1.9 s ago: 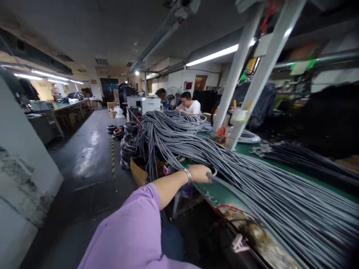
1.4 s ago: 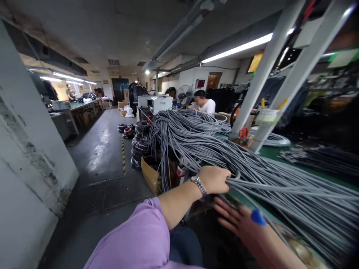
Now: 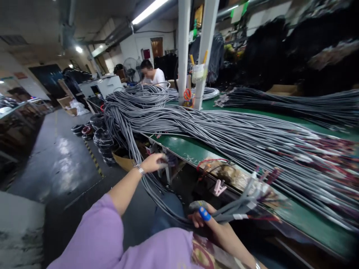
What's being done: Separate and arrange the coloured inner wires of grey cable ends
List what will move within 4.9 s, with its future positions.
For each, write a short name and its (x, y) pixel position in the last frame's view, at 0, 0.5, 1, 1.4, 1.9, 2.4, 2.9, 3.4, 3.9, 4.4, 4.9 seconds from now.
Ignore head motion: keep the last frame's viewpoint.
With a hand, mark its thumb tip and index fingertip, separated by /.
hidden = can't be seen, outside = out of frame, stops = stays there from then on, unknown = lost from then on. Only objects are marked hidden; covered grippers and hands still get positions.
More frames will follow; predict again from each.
bunch of grey cables with coloured wire ends: (216, 217) (226, 221) (237, 225) (226, 208) (193, 216) (192, 209) (174, 213) (172, 210) (169, 211) (177, 203) (201, 217)
single grey cable: hidden hidden (172, 130) (149, 214) hidden hidden hidden hidden hidden hidden hidden

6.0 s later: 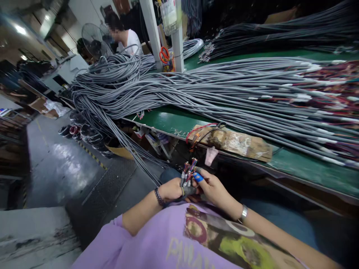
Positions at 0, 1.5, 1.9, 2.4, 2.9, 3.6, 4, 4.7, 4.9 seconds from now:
bunch of grey cables with coloured wire ends: (187, 182) (185, 181) (183, 178) (177, 175) (181, 174) (180, 174) (174, 171) (180, 175) (185, 176)
left hand: (200, 193)/(202, 195) (194, 196)/(186, 195) (191, 186)/(182, 191) (190, 181)/(189, 184) (193, 175)/(194, 187) (197, 175)/(192, 183) (191, 170)/(189, 180) (198, 176)/(194, 185) (204, 183)/(197, 191)
right hand: (192, 174)/(194, 182) (184, 181)/(189, 187) (193, 178)/(196, 183) (193, 181)/(192, 176) (193, 177)/(196, 176) (197, 174)/(202, 179) (195, 179)/(198, 183) (195, 173)/(198, 177) (195, 171)/(199, 176)

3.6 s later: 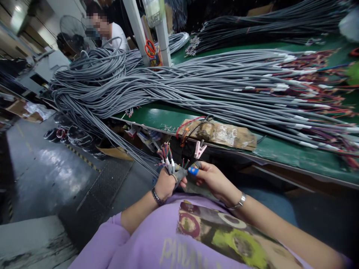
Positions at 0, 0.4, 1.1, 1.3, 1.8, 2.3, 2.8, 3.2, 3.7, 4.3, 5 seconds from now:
bunch of grey cables with coloured wire ends: (172, 170) (166, 167) (171, 171) (176, 171) (168, 168) (169, 168) (166, 166) (177, 165) (180, 160) (180, 160) (176, 166)
left hand: (188, 170)/(184, 178) (181, 165)/(181, 175) (189, 171)/(185, 180) (195, 176)/(188, 185) (185, 169)/(181, 179) (187, 169)/(184, 179) (184, 169)/(180, 177) (195, 176)/(189, 179) (197, 165)/(192, 171) (198, 167)/(192, 171) (197, 171)/(191, 177)
right hand: (188, 168)/(193, 172) (186, 173)/(190, 177) (186, 167)/(189, 171) (185, 166)/(190, 170) (192, 165)/(189, 169) (188, 170)/(192, 174) (194, 168)/(195, 172) (205, 150)/(198, 158) (205, 144)/(194, 153) (203, 144)/(194, 150) (204, 146)/(198, 150)

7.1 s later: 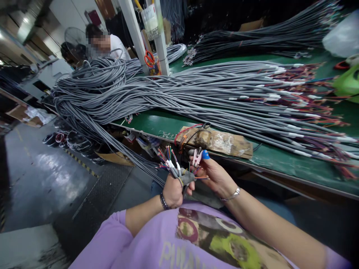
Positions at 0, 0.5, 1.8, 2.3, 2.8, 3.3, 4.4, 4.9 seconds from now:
bunch of grey cables with coloured wire ends: (175, 171) (172, 176) (174, 174) (173, 176) (175, 173) (175, 174) (179, 180) (176, 177)
left hand: (194, 173)/(192, 181) (191, 175)/(190, 184) (193, 174)/(192, 182) (191, 173)/(191, 183) (193, 172)/(193, 182) (192, 173)/(192, 183) (200, 182)/(197, 197) (193, 176)/(193, 187)
right hand: (202, 149)/(193, 154) (200, 154)/(194, 156) (203, 152)/(192, 159) (200, 155)/(194, 158) (204, 152)/(193, 157) (200, 150)/(193, 153) (193, 179)/(196, 182) (204, 163)/(200, 170)

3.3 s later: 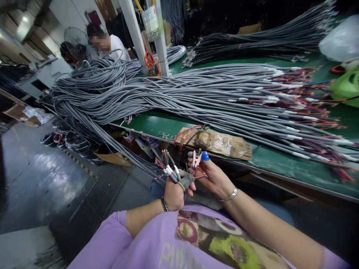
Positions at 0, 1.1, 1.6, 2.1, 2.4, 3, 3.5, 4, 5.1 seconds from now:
bunch of grey cables with coloured wire ends: (174, 175) (179, 182) (175, 178) (179, 174) (181, 175) (174, 177) (176, 173) stops
left hand: (192, 175)/(192, 184) (200, 183)/(196, 198) (193, 178)/(193, 188) (198, 175)/(196, 183) (200, 176)/(197, 184) (191, 176)/(191, 185) (192, 171)/(192, 181) (192, 174)/(192, 184) (193, 172)/(192, 180)
right hand: (200, 151)/(192, 154) (193, 180)/(195, 183) (204, 164)/(200, 171) (201, 153)/(196, 160) (200, 153)/(196, 156) (200, 154)/(195, 160) (202, 150)/(192, 157) (205, 151)/(194, 161) (201, 153)/(192, 161)

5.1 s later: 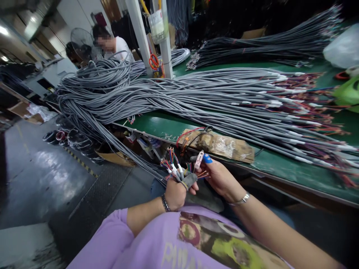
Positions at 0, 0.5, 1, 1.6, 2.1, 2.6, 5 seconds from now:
bunch of grey cables with coloured wire ends: (178, 174) (181, 173) (180, 174) (184, 180) (183, 181) (178, 179) (180, 172)
left hand: (195, 173)/(194, 181) (198, 173)/(196, 182) (197, 174)/(196, 184) (203, 186)/(197, 194) (202, 185)/(198, 197) (196, 179)/(194, 190) (201, 174)/(198, 183)
right hand: (203, 154)/(195, 162) (207, 153)/(196, 164) (207, 153)/(194, 165) (197, 178)/(198, 183) (192, 176)/(195, 182) (192, 173)/(196, 178) unknown

